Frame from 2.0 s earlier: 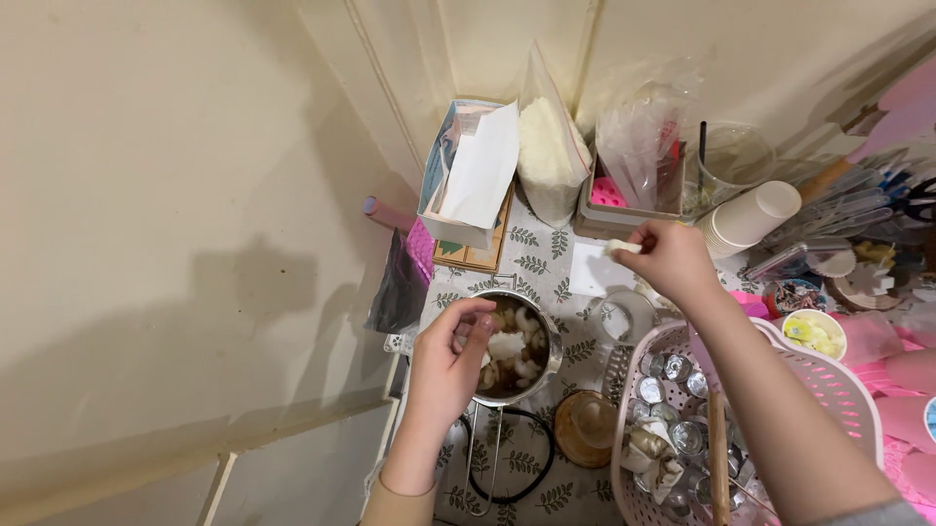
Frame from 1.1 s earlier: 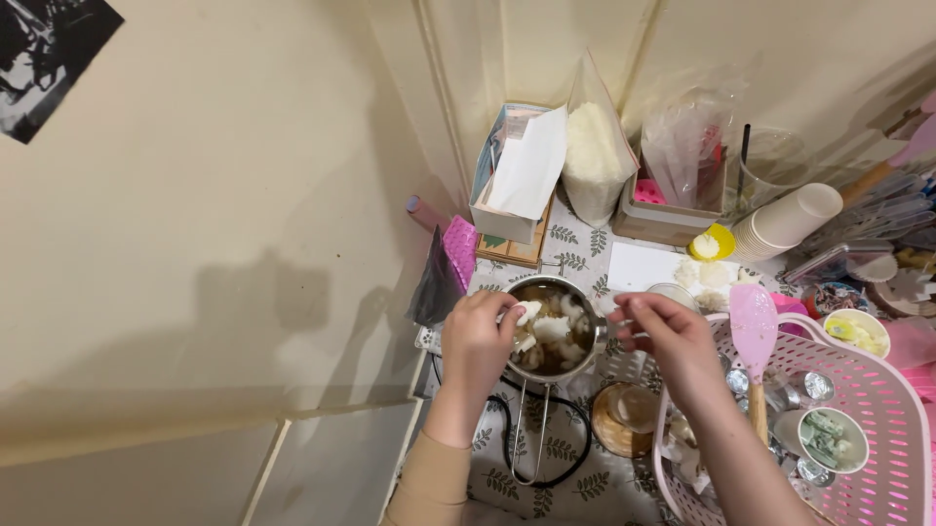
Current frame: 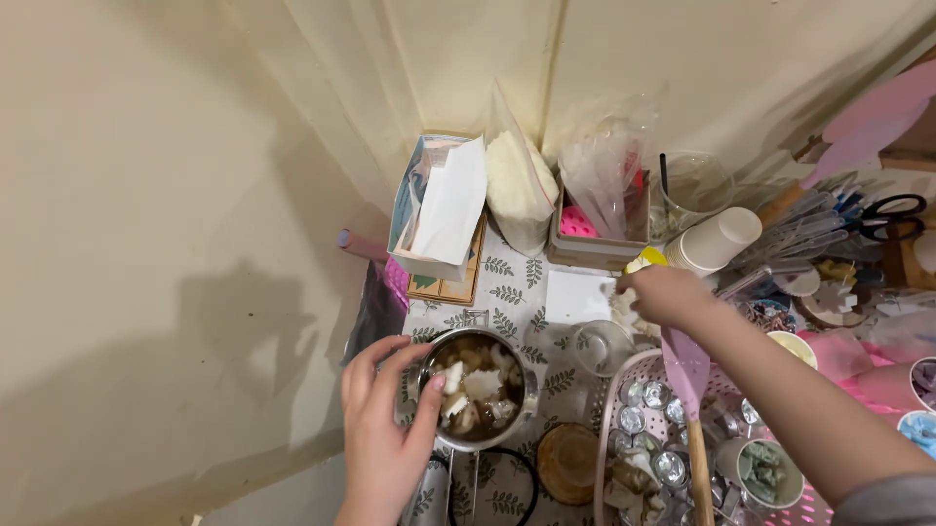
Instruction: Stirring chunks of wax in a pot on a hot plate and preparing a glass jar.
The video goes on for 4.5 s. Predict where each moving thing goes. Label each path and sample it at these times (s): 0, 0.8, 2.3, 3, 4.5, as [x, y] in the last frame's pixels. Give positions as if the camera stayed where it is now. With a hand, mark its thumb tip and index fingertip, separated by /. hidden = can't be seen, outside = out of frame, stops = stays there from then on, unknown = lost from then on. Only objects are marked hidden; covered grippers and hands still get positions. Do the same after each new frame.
left hand: [437, 380]/[422, 351] [436, 377]/[423, 348] [480, 365]/[490, 383] [471, 357]/[492, 387] [484, 365]/[470, 366]
right hand: [637, 309]/[622, 290] [627, 310]/[617, 295] [502, 363]/[501, 400] [512, 359]/[506, 399] [693, 278]/[650, 276]

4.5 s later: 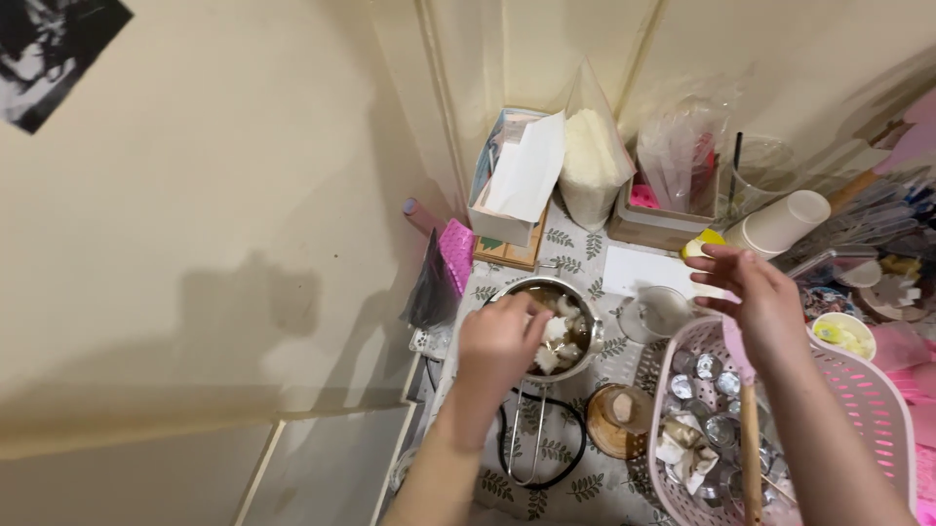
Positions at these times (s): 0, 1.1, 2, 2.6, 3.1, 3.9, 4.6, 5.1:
rounded white wax chunk: hidden hidden [543, 307] [541, 331] [545, 331] [558, 313] hidden hidden
left hand: [549, 312]/[535, 314] [536, 284]/[530, 278] [533, 289]/[532, 296] [531, 294]/[542, 323] [530, 294]/[544, 331] [536, 296]/[536, 309] [546, 294]/[548, 321] [540, 294]/[545, 320]
right hand: [751, 251]/[707, 252] [654, 308]/[660, 299] [553, 294]/[552, 313] [548, 293]/[546, 330] [559, 297]/[549, 332] [569, 285]/[573, 311] [561, 285]/[558, 319] [559, 285]/[556, 327]

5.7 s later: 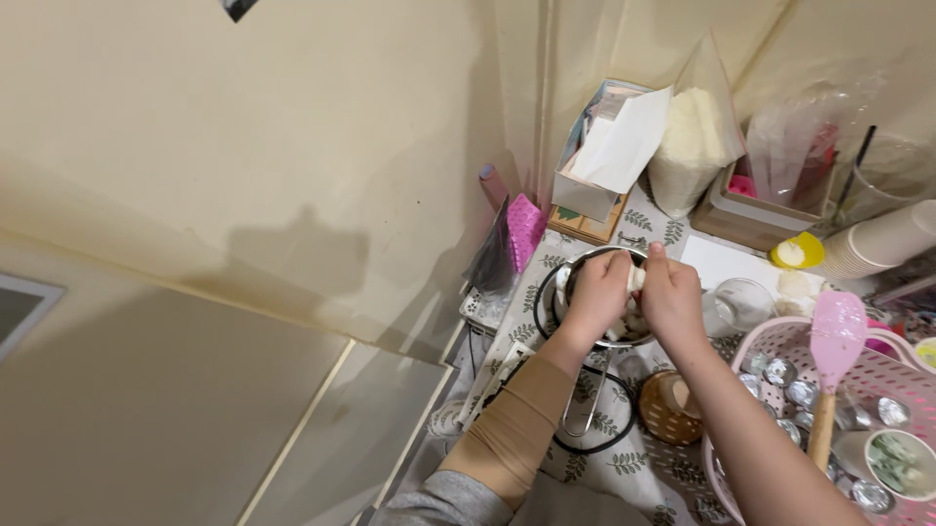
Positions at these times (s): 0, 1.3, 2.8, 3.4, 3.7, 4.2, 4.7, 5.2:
pink spatula with wooden handle: [825, 405] [825, 405] [870, 394] [710, 355] [743, 370] [725, 365] [718, 362] [703, 356]
left hand: [626, 252]/[632, 282] [630, 274]/[624, 257] [584, 363]/[571, 350] [582, 353]/[604, 388] [577, 348]/[599, 383] [582, 348]/[603, 383] [579, 348]/[597, 383] [575, 347]/[592, 380]
right hand: [657, 245]/[640, 287] [779, 306]/[750, 309] [871, 454]/[870, 448] [722, 393]/[738, 400] [814, 444]/[758, 394] [781, 412]/[732, 377] [770, 407]/[725, 370] [753, 398]/[715, 366]

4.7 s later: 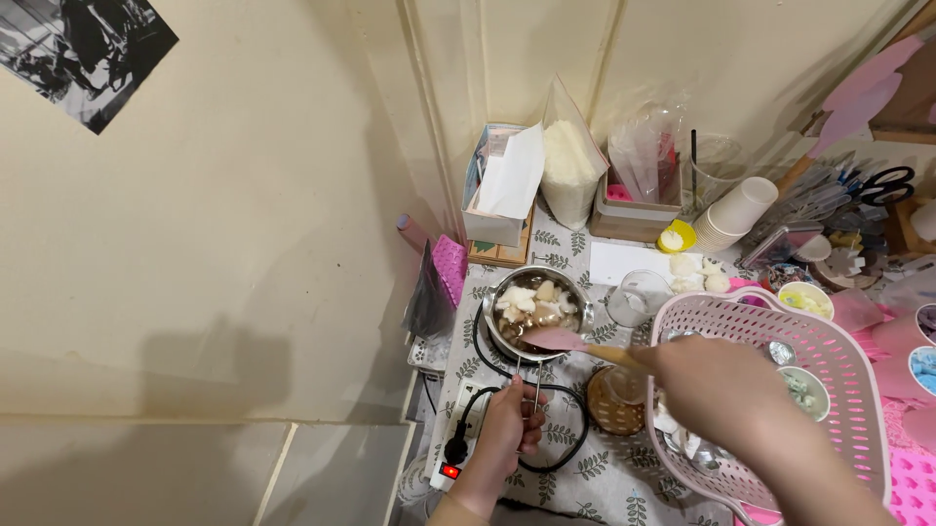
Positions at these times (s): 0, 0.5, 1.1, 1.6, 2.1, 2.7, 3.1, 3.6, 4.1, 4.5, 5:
pink spatula with wooden handle: [607, 354] [598, 351] [593, 351] [596, 345] [613, 354] [606, 343] [642, 346] [602, 345] [590, 325] [581, 343] [594, 309]
right hand: [669, 379]/[630, 358] [656, 376]/[623, 357] [654, 372]/[620, 354] [655, 368]/[625, 348] [686, 393]/[659, 350] [613, 353]/[619, 340] [671, 337]/[674, 327] [613, 344]/[614, 340] [605, 329]/[607, 326] [598, 348]/[598, 346] [616, 309]/[612, 304]

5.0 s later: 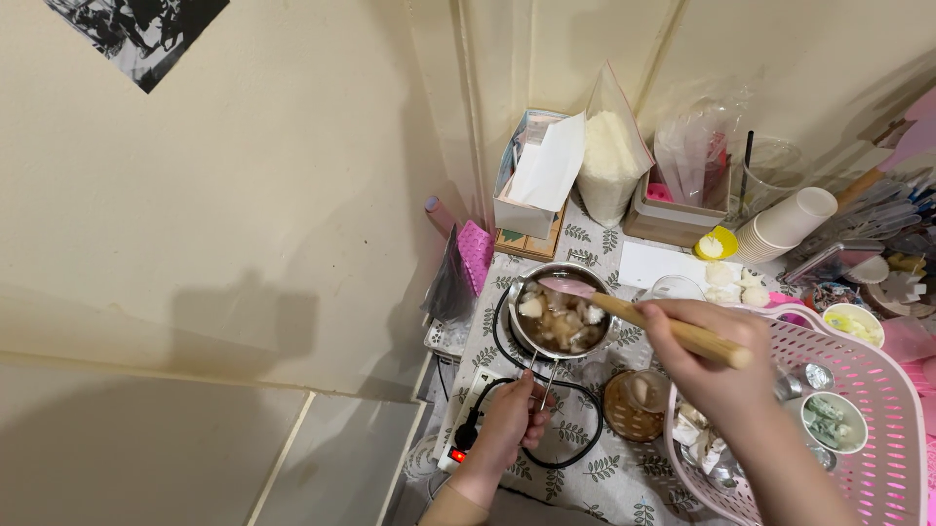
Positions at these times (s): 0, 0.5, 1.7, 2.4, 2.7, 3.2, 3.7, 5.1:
pink spatula with wooden handle: [626, 311] [628, 349] [639, 326] [624, 350] [628, 317] [615, 348] [608, 315] [635, 342]
right hand: [650, 313]/[646, 307] [656, 349]/[657, 345] [670, 327]/[665, 322] [657, 358]/[654, 354] [649, 324]/[649, 316] [637, 358]/[638, 354] [627, 325]/[626, 318] [671, 349]/[668, 342]

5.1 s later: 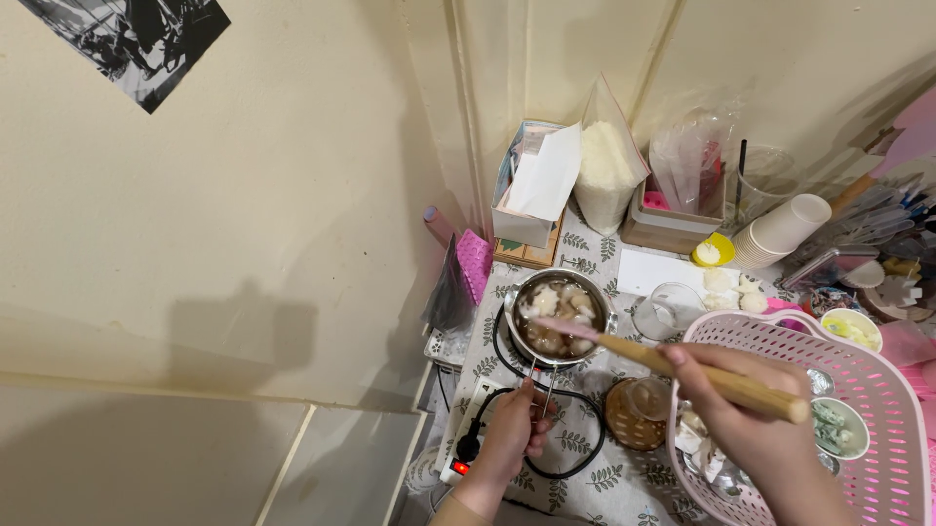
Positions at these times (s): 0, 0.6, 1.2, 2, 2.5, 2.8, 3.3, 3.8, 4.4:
pink spatula with wooden handle: [635, 351] [596, 336] [625, 323] [640, 334] [599, 345] [644, 342] [597, 340] [639, 339] [610, 360]
right hand: [671, 358]/[667, 351] [615, 345]/[617, 339] [642, 333]/[645, 323] [662, 348]/[662, 335] [616, 362]/[620, 348] [671, 365]/[668, 347] [613, 359]/[616, 345] [663, 359]/[663, 343] [634, 385]/[632, 367]

